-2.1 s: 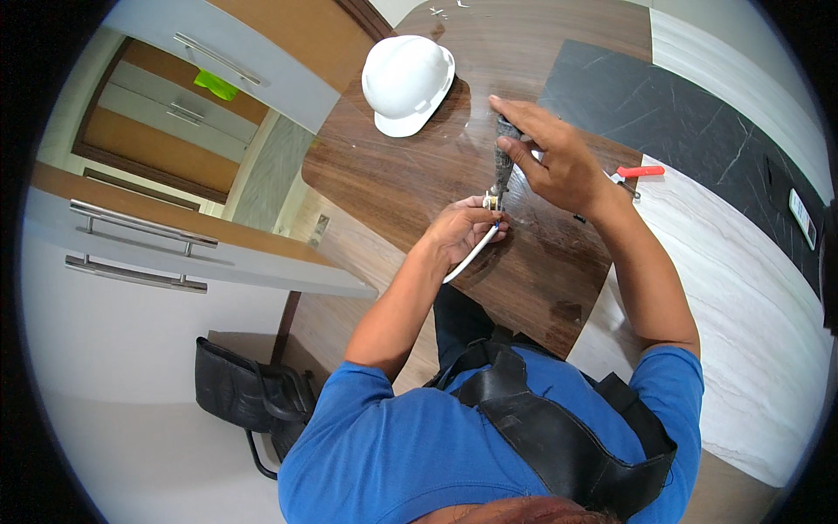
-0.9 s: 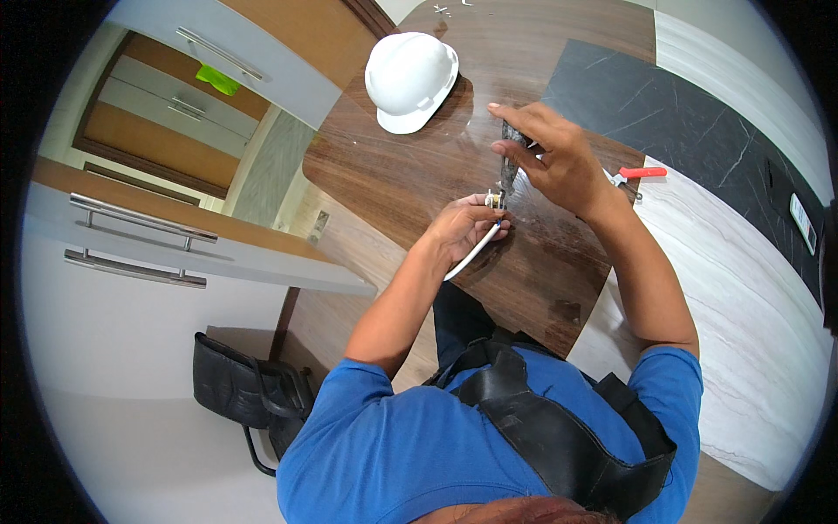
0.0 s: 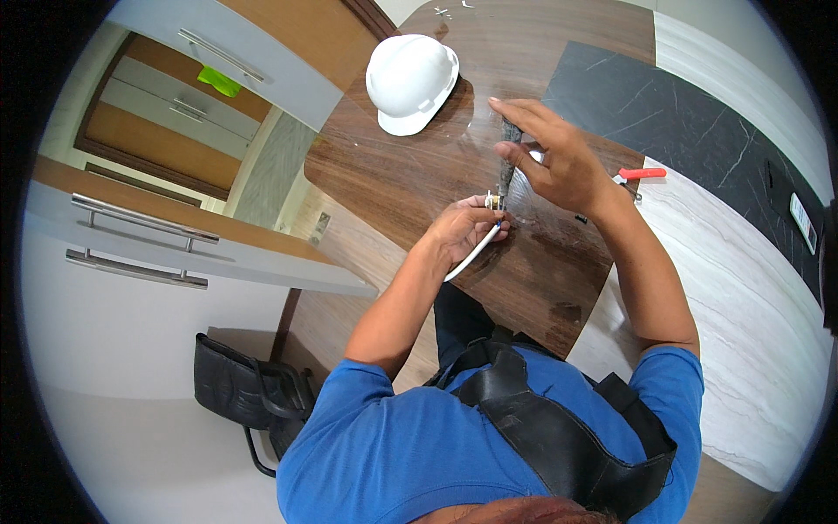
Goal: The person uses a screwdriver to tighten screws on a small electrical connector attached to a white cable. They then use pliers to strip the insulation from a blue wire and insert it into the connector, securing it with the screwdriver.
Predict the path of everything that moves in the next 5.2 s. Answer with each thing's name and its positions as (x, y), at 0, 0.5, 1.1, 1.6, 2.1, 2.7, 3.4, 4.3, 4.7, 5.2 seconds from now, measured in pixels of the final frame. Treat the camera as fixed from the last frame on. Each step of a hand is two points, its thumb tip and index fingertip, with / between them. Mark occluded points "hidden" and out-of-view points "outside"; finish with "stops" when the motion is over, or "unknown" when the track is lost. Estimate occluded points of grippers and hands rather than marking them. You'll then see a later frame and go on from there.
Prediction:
right hand: (502, 149)/(490, 103) (502, 149)/(488, 105) (498, 149)/(485, 109) (497, 149)/(488, 105) (505, 152)/(488, 108) (497, 149)/(491, 103) (499, 149)/(487, 107) (508, 156)/(485, 109) (501, 149)/(491, 107) (527, 133)/(521, 101)

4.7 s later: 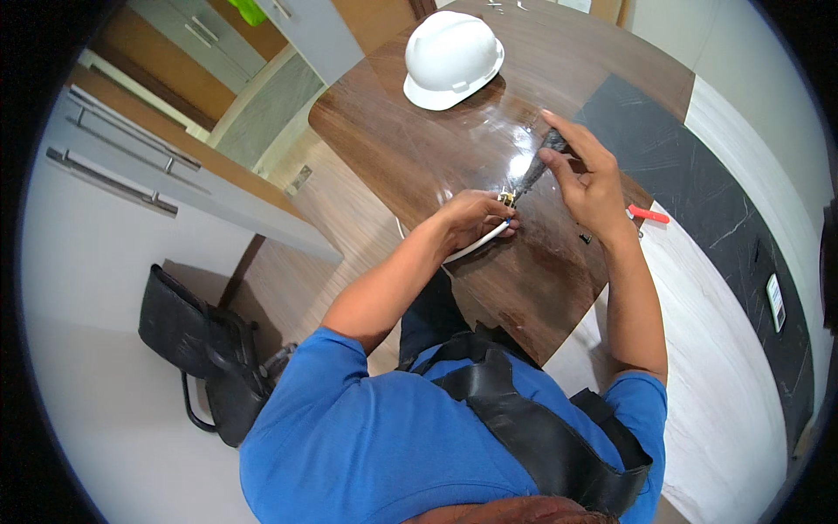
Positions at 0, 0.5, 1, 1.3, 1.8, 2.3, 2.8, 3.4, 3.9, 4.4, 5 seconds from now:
right hand: (543, 153)/(547, 111) (566, 146)/(569, 115) (564, 148)/(570, 111) (561, 144)/(566, 108) (565, 141)/(572, 109) (567, 139)/(573, 104) (562, 141)/(570, 106) (561, 142)/(564, 105) (559, 141)/(566, 107) stops

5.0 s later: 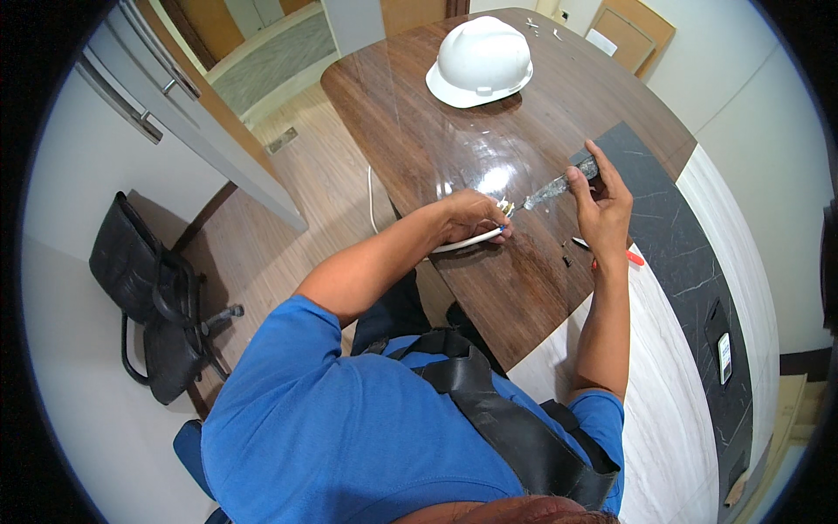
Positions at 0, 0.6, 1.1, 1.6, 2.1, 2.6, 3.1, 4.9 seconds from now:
screwdriver with gray wrapped handle: (557, 187) (554, 183) (553, 184) (554, 181) (553, 181) (547, 185) (543, 192) (537, 193)
left hand: (507, 220)/(508, 219) (507, 222)/(508, 220) (508, 223)/(511, 217) (508, 219)/(514, 203) (505, 220)/(512, 214) (505, 220)/(507, 208) (507, 219)/(511, 217) (508, 223)/(508, 222)
right hand: (570, 173)/(585, 145) (560, 175)/(584, 138) (555, 179)/(581, 137) (560, 177)/(584, 138) (558, 179)/(581, 139) (551, 189)/(568, 145) (548, 195)/(558, 155) (549, 187)/(557, 154)

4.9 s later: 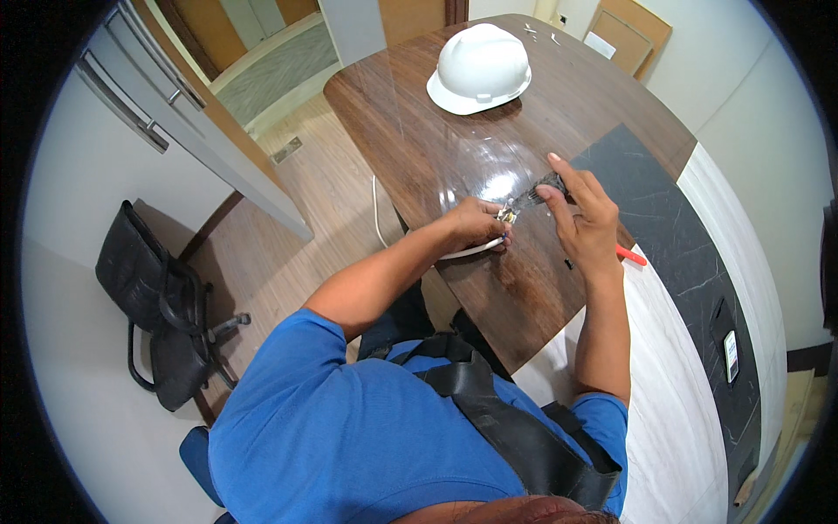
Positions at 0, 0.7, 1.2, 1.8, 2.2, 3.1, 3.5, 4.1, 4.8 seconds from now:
screwdriver with gray wrapped handle: (537, 195) (547, 257) (542, 272) (538, 282) stops
small plug connector with white cable: (507, 215) (516, 229) (512, 239) stops
left hand: (511, 227)/(511, 226) (513, 241)/(520, 224) (509, 248)/(518, 229) stops
right hand: (549, 189)/(555, 156) (566, 286)/(565, 254) (551, 302)/(561, 271) (545, 305)/(555, 287) (542, 304)/(552, 284) (542, 299)/(550, 285) (544, 300)/(553, 281) (542, 305)/(546, 284) (545, 309)/(548, 281)

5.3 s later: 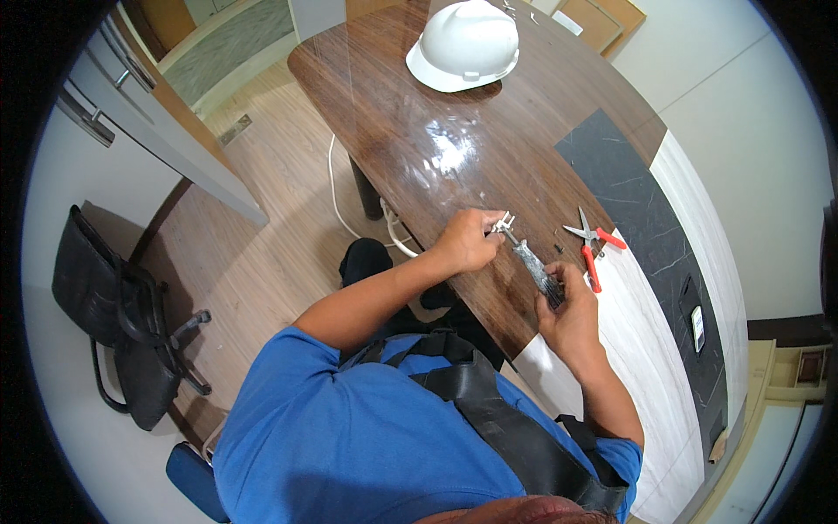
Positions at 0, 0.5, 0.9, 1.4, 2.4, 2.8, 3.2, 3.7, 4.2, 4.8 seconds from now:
left hand: (501, 236)/(508, 216) (500, 238)/(505, 222) (501, 239)/(509, 219) (505, 249)/(514, 232) (507, 246)/(514, 235) (505, 244)/(513, 234) (506, 244)/(515, 229) (507, 246)/(512, 227) (507, 248)/(513, 230) (509, 246)/(517, 232)
right hand: (542, 296)/(551, 273) (548, 294)/(547, 262) (549, 294)/(542, 261) (545, 291)/(540, 259) (556, 302)/(546, 267) (553, 297)/(544, 265) (550, 289)/(553, 263) (551, 279)/(554, 266) (556, 294)/(552, 262) (566, 303)/(550, 263)

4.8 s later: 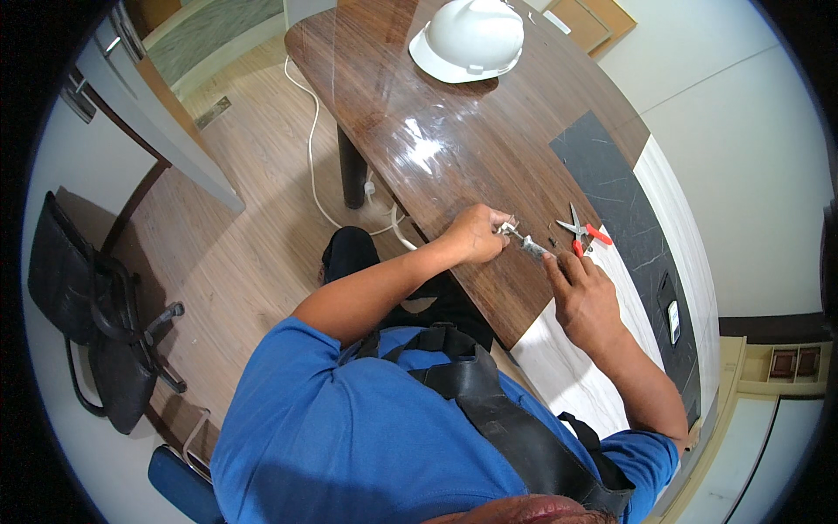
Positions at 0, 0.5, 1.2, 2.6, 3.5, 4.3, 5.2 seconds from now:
right hand: (563, 293)/(550, 255) (559, 294)/(546, 255) (558, 277)/(557, 260) (555, 297)/(547, 261) (551, 290)/(552, 255) (546, 287)/(546, 262) (551, 303)/(542, 263)

